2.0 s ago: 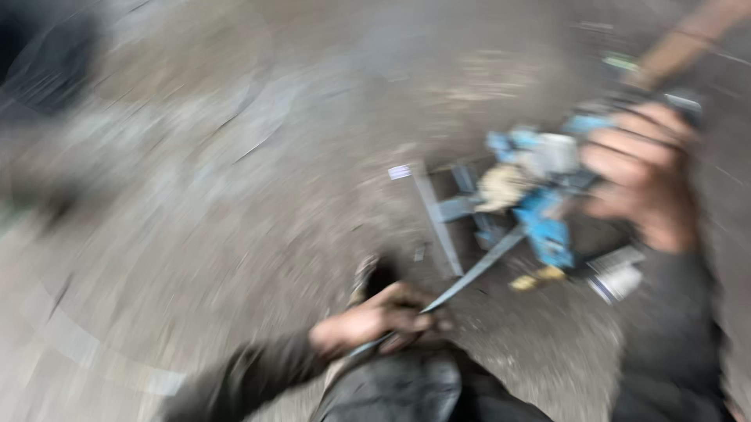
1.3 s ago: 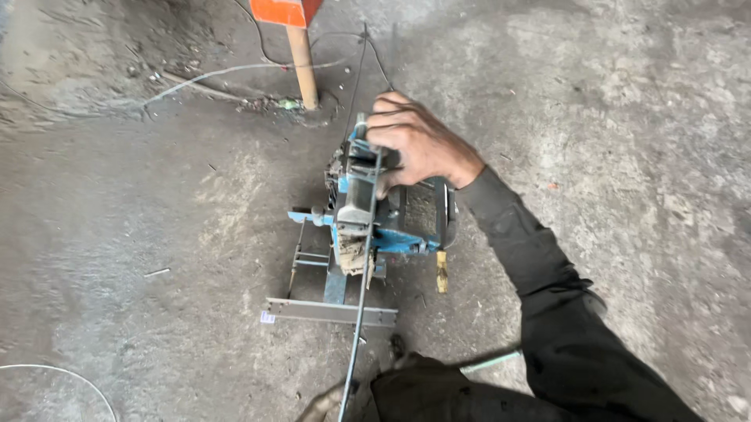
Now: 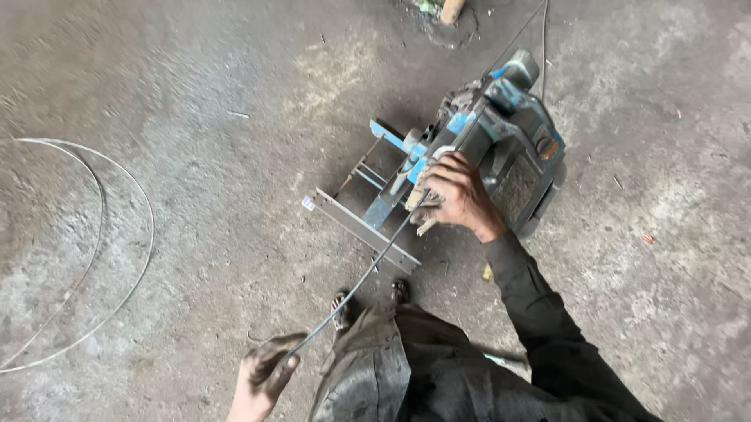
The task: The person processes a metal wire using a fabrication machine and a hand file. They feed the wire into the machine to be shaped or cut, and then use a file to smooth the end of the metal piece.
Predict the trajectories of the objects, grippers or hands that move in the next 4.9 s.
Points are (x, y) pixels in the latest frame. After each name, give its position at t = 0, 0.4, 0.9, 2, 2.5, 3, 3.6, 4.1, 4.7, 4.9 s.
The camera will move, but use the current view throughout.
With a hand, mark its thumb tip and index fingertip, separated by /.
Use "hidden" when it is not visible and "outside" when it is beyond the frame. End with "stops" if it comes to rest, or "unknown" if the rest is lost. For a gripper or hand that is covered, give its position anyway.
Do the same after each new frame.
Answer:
long steel wire: (361, 279) (368, 267) (368, 264) (403, 237) (400, 253) (395, 258) (404, 244) (404, 225) stops
left hand: (293, 357)/(298, 345) (304, 340)/(308, 325) (313, 324)/(318, 308) (353, 287)/(369, 274) (340, 323)/(351, 304) (345, 324)/(358, 304) (353, 310)/(363, 288) (367, 274)/(376, 252) (366, 239)/(395, 239) (376, 256)/(393, 253)
right hand: (411, 221)/(428, 188) (414, 204)/(425, 179) (429, 188)/(439, 169) (443, 199)/(453, 171) (439, 205)/(443, 185) (444, 210)/(438, 194) (452, 196)/(444, 183) (444, 199)/(448, 170) (519, 235)/(542, 237) (520, 226)/(546, 222)

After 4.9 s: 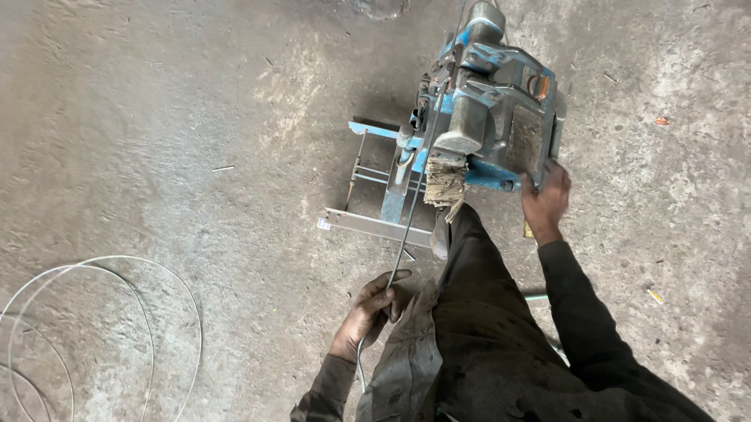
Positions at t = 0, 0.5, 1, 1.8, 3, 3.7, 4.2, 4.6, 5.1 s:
long steel wire: (404, 239) (416, 238) (401, 238) (391, 237) (403, 221) (380, 218) (397, 213) (387, 220) (386, 223)
hand file with wooden handle: (542, 182) (542, 182) (542, 182) (541, 174) (572, 174) (559, 166) (544, 199) (551, 186) (530, 174)
left hand: (393, 290)/(409, 271) (412, 298)/(411, 268) (388, 293)/(390, 261) (368, 298)/(388, 256) (442, 171)/(421, 157) (400, 174)/(395, 159) (417, 171)/(414, 156) (409, 172)/(405, 157) (412, 167)/(408, 152)
right hand: (526, 177)/(551, 162) (459, 154)/(460, 132) (486, 161)/(488, 141) (531, 189)/(540, 184) (569, 208)/(565, 209) (547, 175)/(548, 171) (538, 209)/(540, 204) (539, 190)/(534, 187) (502, 192)/(515, 178)

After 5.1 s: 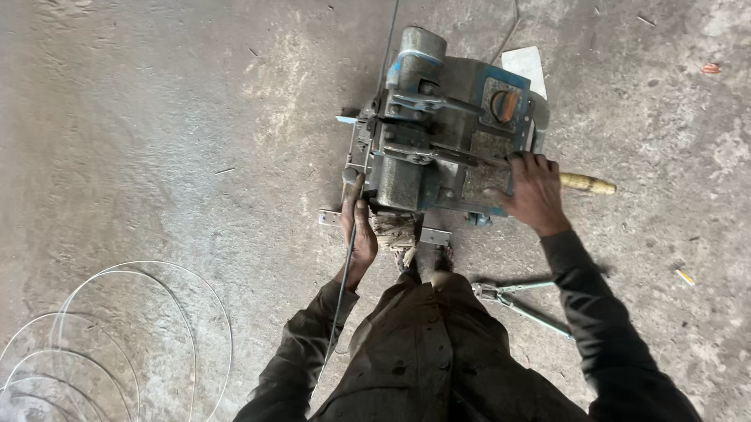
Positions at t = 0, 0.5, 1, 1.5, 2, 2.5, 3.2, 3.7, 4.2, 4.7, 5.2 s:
long steel wire: (350, 252) (343, 266) (339, 265) (345, 257) (350, 238) stops
hand file with wooden handle: (522, 171) (514, 181) (506, 188) (508, 195) (512, 197) (511, 210) (511, 207) (510, 211) (513, 213) stops
left hand: (360, 201)/(360, 176) (357, 202)/(358, 176) (351, 209)/(352, 177) (369, 227)/(363, 194) (375, 36)/(376, 19) (401, 10)/(406, 2) (400, 14)/(406, 17) (399, 13)/(402, 30) (397, 20)/(403, 23) (396, 22)/(398, 9) (403, 24)/(404, 9)
right hand: (494, 187)/(511, 167) (463, 223)/(497, 163) (461, 212)/(491, 176) (464, 215)/(489, 177) (465, 216)/(496, 178) (462, 225)/(491, 187) (459, 223)/(490, 186) (459, 222)/(490, 187) (462, 226)/(492, 188) (463, 228)/(492, 190) (468, 229)/(496, 194)

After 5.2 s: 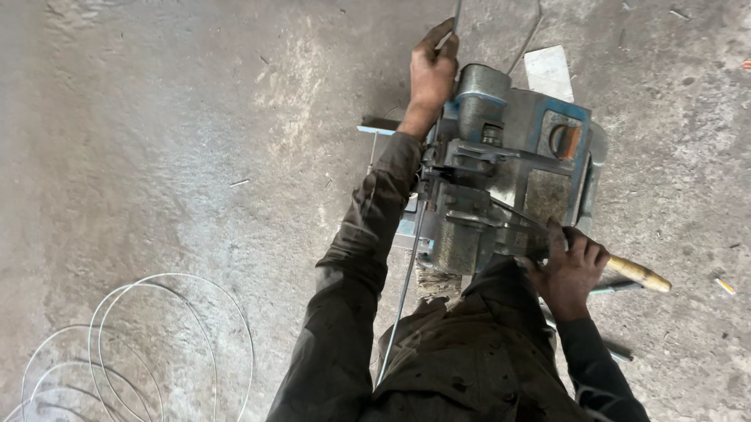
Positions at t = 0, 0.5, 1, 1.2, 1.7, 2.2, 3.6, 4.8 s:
long steel wire: (408, 275) (408, 275) (413, 294) (411, 310) (412, 318) (425, 309) (431, 321) (431, 319)
long steel wire: (452, 59) (448, 60) (501, 80) stops
hand file with wooden handle: (577, 244) (581, 241) (591, 240) (590, 248) (596, 226) (612, 236) (637, 262) (643, 249)
left hand: (453, 42)/(453, 24) (446, 46)/(444, 28) (417, 284)/(399, 256) (422, 276)/(425, 250) (424, 266)/(431, 242) (433, 262)/(443, 242) (433, 315)/(443, 285) (434, 312)/(444, 276)
right hand: (518, 259)/(551, 224) (523, 254)/(556, 219) (530, 244)/(574, 217) (528, 250)/(578, 219) (545, 237)/(586, 229) (539, 237)/(597, 212) (570, 252)/(628, 235) (572, 247)/(633, 229)

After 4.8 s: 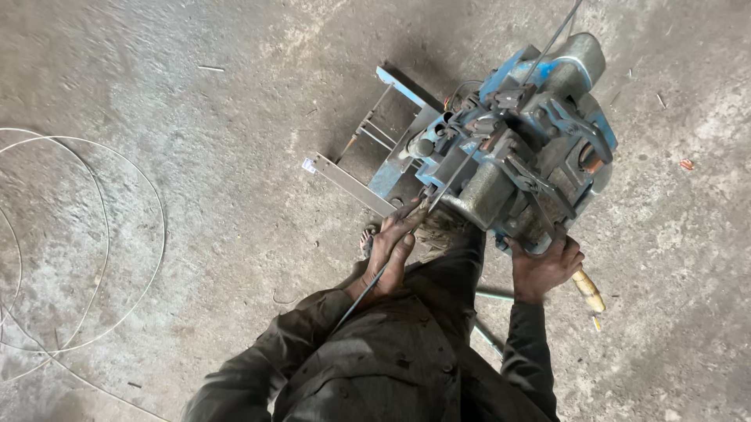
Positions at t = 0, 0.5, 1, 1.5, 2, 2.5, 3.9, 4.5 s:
long steel wire: (397, 249) (402, 242) (405, 231) (413, 225) (417, 227) (417, 224) (430, 222) (440, 223)
hand file with wooden handle: (560, 246) (557, 249) (548, 247) (544, 246) (544, 248) (547, 246) (552, 245) (552, 242)
left hand: (412, 237)/(424, 211) (420, 228)/(430, 202) (420, 220)/(430, 199) (430, 211)/(440, 189) (434, 213)/(442, 190) (432, 212)/(440, 191) (439, 220)/(446, 197) (444, 218)/(455, 198)
right hand: (507, 234)/(557, 230) (499, 236)/(550, 229) stops

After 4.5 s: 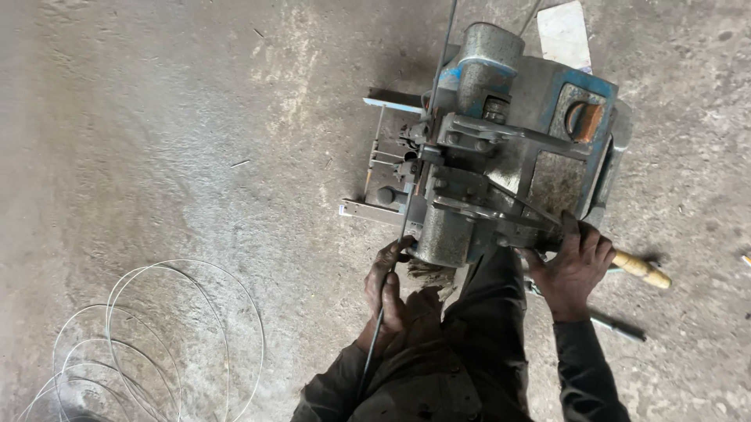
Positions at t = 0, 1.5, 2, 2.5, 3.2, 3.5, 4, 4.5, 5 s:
long steel wire: (386, 281) (381, 273) (399, 268) (406, 267) (398, 279) (387, 290) (396, 307) (404, 307) (409, 293)
hand file with wooden handle: (577, 236) (577, 230) (595, 232) (594, 231) (621, 253) (604, 241) (575, 260) stops
left hand: (390, 275)/(399, 247) (387, 265)/(396, 230) (403, 261)/(413, 228) (407, 265)/(423, 237) (405, 271)/(422, 242) (396, 273)/(407, 240) (406, 277)/(418, 240) (413, 278)/(424, 240) (419, 272)/(430, 238)
right hand: (516, 243)/(565, 216) (516, 242)/(566, 210) (537, 250)/(583, 206) (548, 247)/(586, 209) (611, 251)/(616, 245) (602, 249)/(601, 240) (589, 217)/(600, 203) (474, 12)/(510, 13) (486, 13)/(513, 3)

